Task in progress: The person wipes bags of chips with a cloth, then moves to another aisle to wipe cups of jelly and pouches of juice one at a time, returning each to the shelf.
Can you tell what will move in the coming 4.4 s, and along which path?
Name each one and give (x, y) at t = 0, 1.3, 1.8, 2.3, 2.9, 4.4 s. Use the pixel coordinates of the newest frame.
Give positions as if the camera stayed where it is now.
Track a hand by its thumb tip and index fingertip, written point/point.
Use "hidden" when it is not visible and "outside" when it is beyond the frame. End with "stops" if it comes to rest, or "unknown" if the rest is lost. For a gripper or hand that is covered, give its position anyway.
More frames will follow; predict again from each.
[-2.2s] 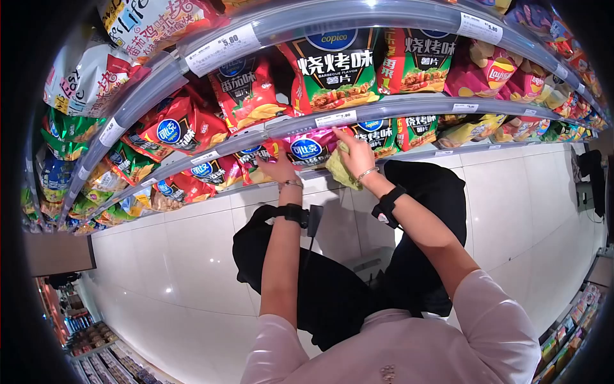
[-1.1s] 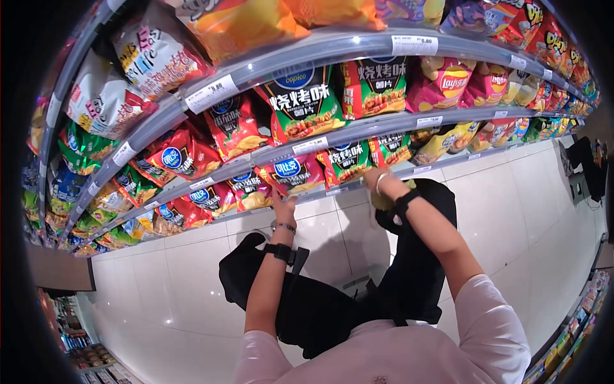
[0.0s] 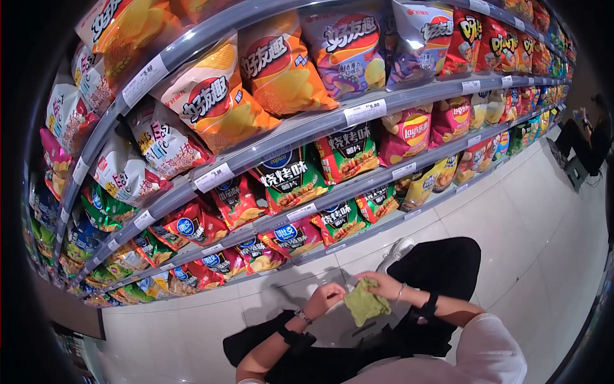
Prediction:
green cleaning cloth: (366, 302) (359, 186) (362, 187) (363, 192) (368, 191) (367, 196)
left hand: (342, 296)/(345, 293) (339, 193)/(332, 176) (356, 190)/(329, 166) (352, 187)/(324, 175) (353, 177)/(320, 164) (349, 172)/(323, 163)
right hand: (367, 288)/(355, 276) (368, 159)/(376, 144) (367, 160)/(377, 146) (367, 163)/(376, 152) (366, 162)/(370, 146) (361, 168)/(368, 148)

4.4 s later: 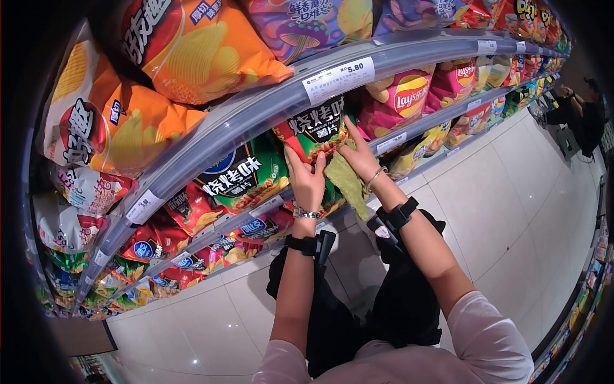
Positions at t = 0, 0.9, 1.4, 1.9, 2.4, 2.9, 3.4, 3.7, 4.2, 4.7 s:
green cleaning cloth: (346, 182) (356, 189) (354, 191) (355, 192) (360, 188) (357, 180) (357, 179) (345, 232) (340, 283) (345, 282)
left hand: (321, 155)/(286, 145) (318, 168)/(294, 154) (321, 168)/(306, 151) (318, 178)/(297, 159) (315, 178)/(298, 164) (316, 164)/(287, 146) (331, 180)/(330, 167) (328, 235)/(325, 239) (247, 289)/(244, 268) (223, 263)/(225, 243)
right hand: (337, 148)/(345, 117) (344, 156)/(360, 124) (341, 159)/(358, 125) (343, 160)/(358, 128) (353, 159)/(360, 134) (352, 145)/(358, 125) (358, 138)/(363, 116) (324, 199)/(322, 183) (322, 259)/(318, 251) (329, 263)/(325, 257)

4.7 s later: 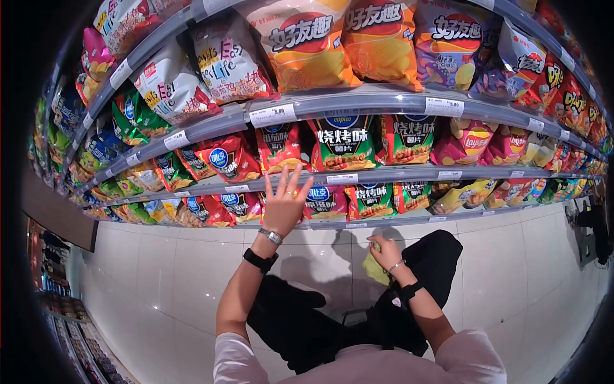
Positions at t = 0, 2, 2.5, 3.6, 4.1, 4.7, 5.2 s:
green cleaning cloth: (375, 267) hidden (339, 189) (566, 181) (511, 321) outside outside
left hand: (298, 196)/(313, 180) (346, 190)/(352, 180) unknown
right hand: (370, 245)/(369, 239) (339, 156)/(342, 151) (342, 167)/(353, 162) (573, 179)/(567, 168) (520, 316)/(518, 292) outside outside

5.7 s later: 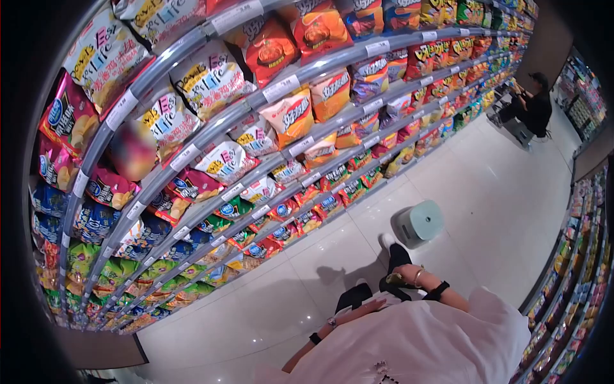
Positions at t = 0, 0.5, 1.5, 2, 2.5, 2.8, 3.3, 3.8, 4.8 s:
green cleaning cloth: (394, 279) (459, 212) (414, 87) (405, 93) (390, 80) (396, 90) (421, 100) (459, 96) (440, 103)
purple mushroom chip bag: (370, 79) (370, 79) (370, 79) (370, 79) (370, 78) (372, 82) (396, 101) (406, 111) (389, 108)
right hand: (400, 278)/(393, 274) (460, 211)/(458, 206) (407, 75)/(401, 63) (400, 82)/(397, 70) (382, 64)/(386, 58) (387, 75)/(388, 68) (409, 95)/(417, 92) (450, 92)/(447, 82) (449, 108)/(441, 101)

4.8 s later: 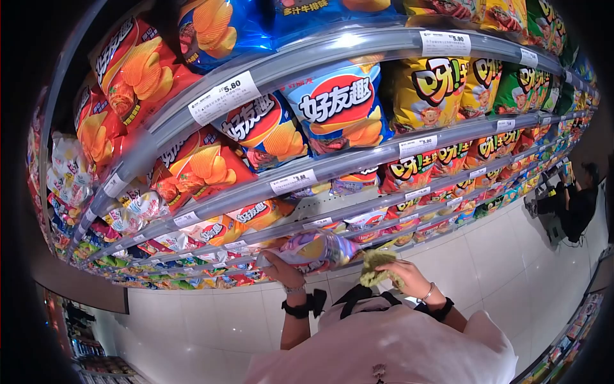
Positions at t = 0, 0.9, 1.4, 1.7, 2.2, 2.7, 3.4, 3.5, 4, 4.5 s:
green cleaning cloth: (378, 268) (375, 262) (376, 259) (383, 264) (397, 283) (413, 311) outside outside outside outside
purple mushroom chip bag: (311, 250) (310, 206) (309, 201) (314, 197) (311, 198) (311, 198) (311, 198) (311, 198) hidden hidden
left hand: (261, 254)/(272, 252) (292, 207)/(265, 206) (334, 219)/(317, 200) (326, 197)/(311, 178) (323, 254)/(311, 236) (337, 302)/(332, 286) (326, 364)/(338, 360) (337, 372)/(350, 371) outside outside
right hand: (391, 276)/(379, 268) (390, 268)/(379, 255) (388, 264)/(378, 253) (395, 269)/(386, 258) (400, 290)/(390, 280) (407, 318)/(404, 317) outside outside outside outside

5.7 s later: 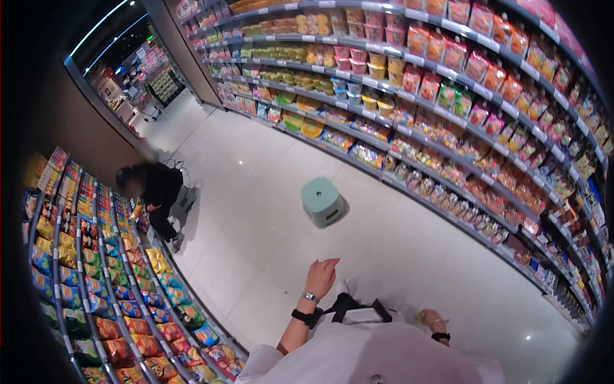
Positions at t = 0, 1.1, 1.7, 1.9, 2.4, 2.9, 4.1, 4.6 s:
green cleaning cloth: (422, 317) (406, 264) (420, 258) hidden hidden hidden (423, 81) (391, 98)
yellow jelly cup: (395, 65) (395, 65) (395, 65) (395, 65) (395, 65) (395, 65) (400, 100) (385, 109)
left hand: (332, 270)/(337, 258) (300, 246)/(295, 235) (292, 172)/(280, 159) (293, 155)/(284, 144) (382, 96)/(373, 83) (403, 71)/(384, 60) (407, 113)/(387, 93) (389, 125)/(376, 101)
right hand: (420, 317)/(420, 313) (401, 259)/(402, 262) (420, 254)/(418, 255) (426, 266)/(425, 267) (447, 228)/(445, 230) (450, 190)/(447, 191) (429, 87)/(425, 83) (388, 102)/(384, 90)

